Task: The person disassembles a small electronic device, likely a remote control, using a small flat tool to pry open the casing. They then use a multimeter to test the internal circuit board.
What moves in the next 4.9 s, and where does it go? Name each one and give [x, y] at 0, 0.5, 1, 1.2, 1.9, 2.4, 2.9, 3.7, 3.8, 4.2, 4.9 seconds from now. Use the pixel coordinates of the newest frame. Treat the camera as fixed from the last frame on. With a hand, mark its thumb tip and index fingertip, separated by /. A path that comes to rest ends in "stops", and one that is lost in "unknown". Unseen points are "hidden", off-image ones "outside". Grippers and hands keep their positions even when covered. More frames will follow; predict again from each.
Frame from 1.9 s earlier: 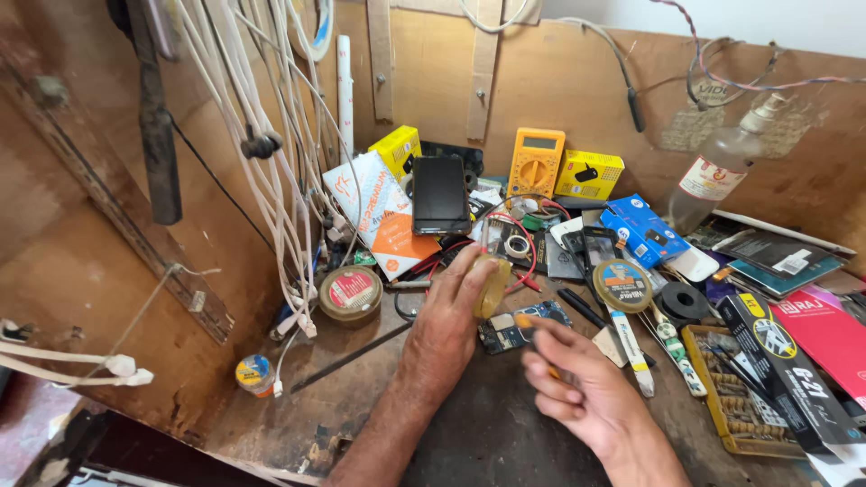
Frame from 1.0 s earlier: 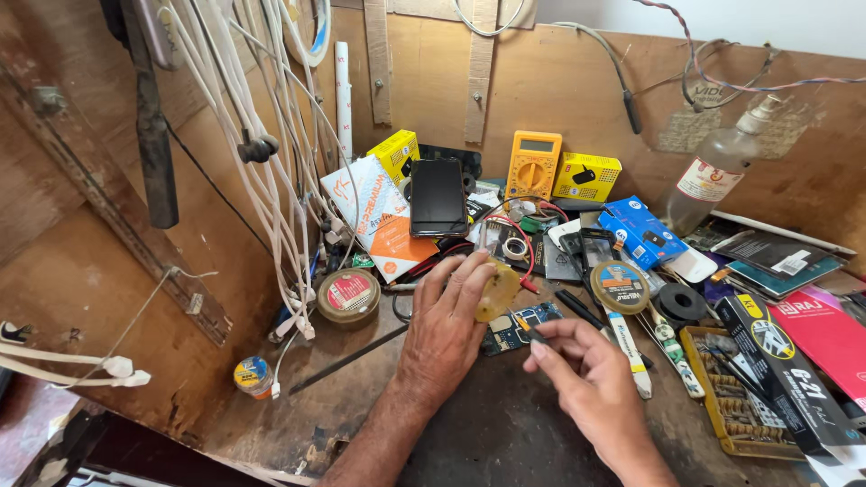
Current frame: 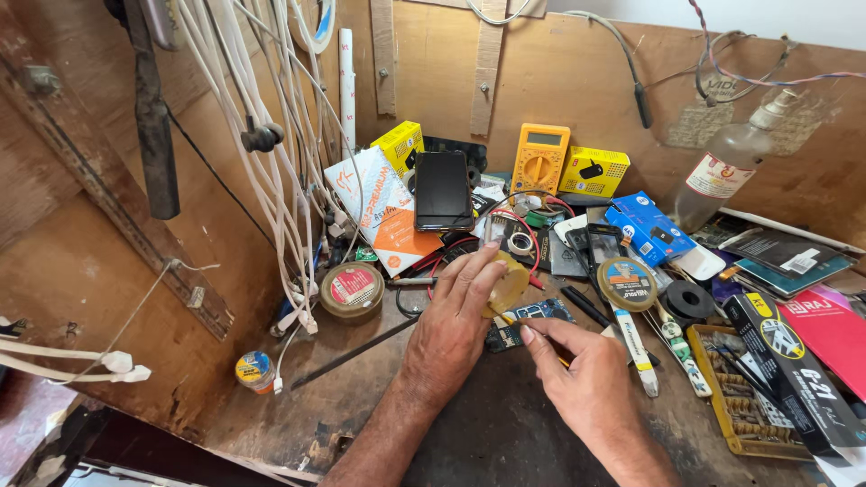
round translucent yellow container: [505, 284] [499, 283] [498, 285] [497, 284] [553, 245] stops
small black and yellow brush: [541, 344] [531, 343] [598, 315] [608, 309] [598, 311] [576, 355] [569, 348] [577, 354] [568, 353] [562, 336] [566, 326]
blue circuit board: [526, 323] [526, 323] [526, 323] [526, 323] [526, 323] [529, 318] [527, 320] [530, 316] [530, 314] [528, 310] [532, 296]
left hand: [484, 313]/[501, 261] [489, 316]/[493, 255] [509, 317]/[481, 253] [519, 311]/[486, 249] [536, 276]/[506, 220] [512, 347]/[505, 289] [512, 346]/[500, 295] [518, 340]/[509, 292] [518, 339]/[510, 295] [517, 335]/[512, 283] [523, 321]/[517, 270]
right hand: [522, 336]/[526, 332] [541, 326]/[528, 330] [615, 321]/[599, 315] [627, 324]/[617, 311] [608, 320]/[604, 308] [565, 348]/[571, 329] [560, 341]/[567, 327] [567, 347]/[576, 335] [558, 350]/[564, 337] [552, 329]/[558, 315] [557, 323]/[564, 308]

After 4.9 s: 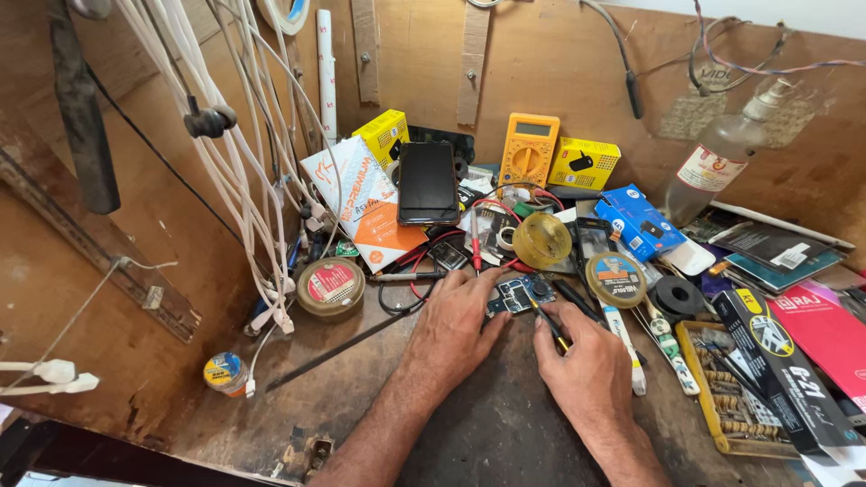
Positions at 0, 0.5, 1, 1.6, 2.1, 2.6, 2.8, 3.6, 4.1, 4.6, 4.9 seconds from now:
small black and yellow brush: [549, 325] [557, 328] [540, 320] [544, 339] [540, 344] [543, 344] [538, 343] [540, 340] [537, 349] [547, 343] [549, 343]
blue circuit board: [516, 294] [514, 296] [510, 297] [505, 316] [509, 310] [507, 313] [506, 310] [506, 313] [504, 311] [506, 324] [508, 328]
left hand: [506, 320]/[499, 268] [503, 318]/[497, 270] [508, 317]/[498, 272] [502, 332]/[493, 291] [499, 331]/[493, 290] [498, 330]/[492, 289] [497, 330]/[493, 289] [492, 332]/[491, 284] [489, 330]/[490, 284] [497, 342]/[501, 297] [503, 347]/[505, 299]
right hand: [540, 322]/[548, 306] [547, 323]/[553, 310] [529, 318]/[541, 304] [530, 338]/[542, 321] [531, 347]/[540, 333] [529, 341]/[540, 325] [527, 343]/[535, 328] [530, 339]/[539, 325] [528, 349]/[535, 334] [536, 343]/[546, 329] [538, 340]/[548, 327]

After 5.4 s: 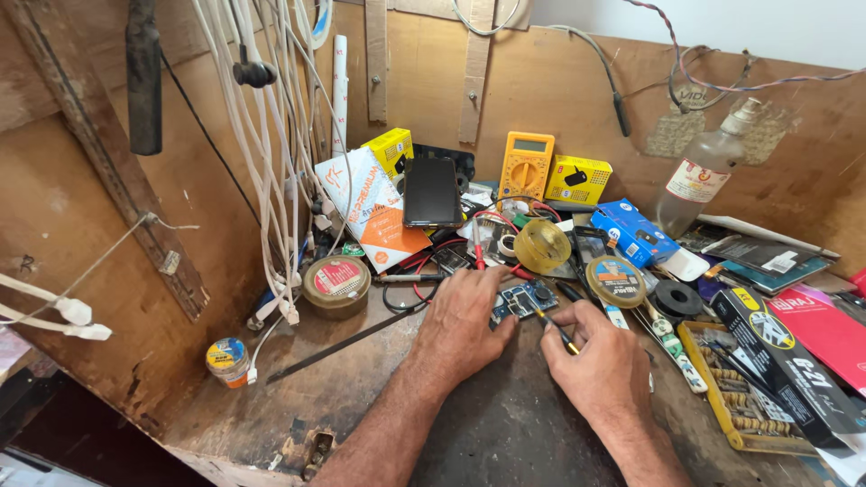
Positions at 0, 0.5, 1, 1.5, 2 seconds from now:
small black and yellow brush: [558, 330] [548, 336] [552, 336] [568, 326] [579, 324]
right hand: [550, 331]/[561, 327] [541, 334]/[551, 327] [543, 335]/[551, 327] [558, 322]/[570, 316] [579, 326]/[593, 325]

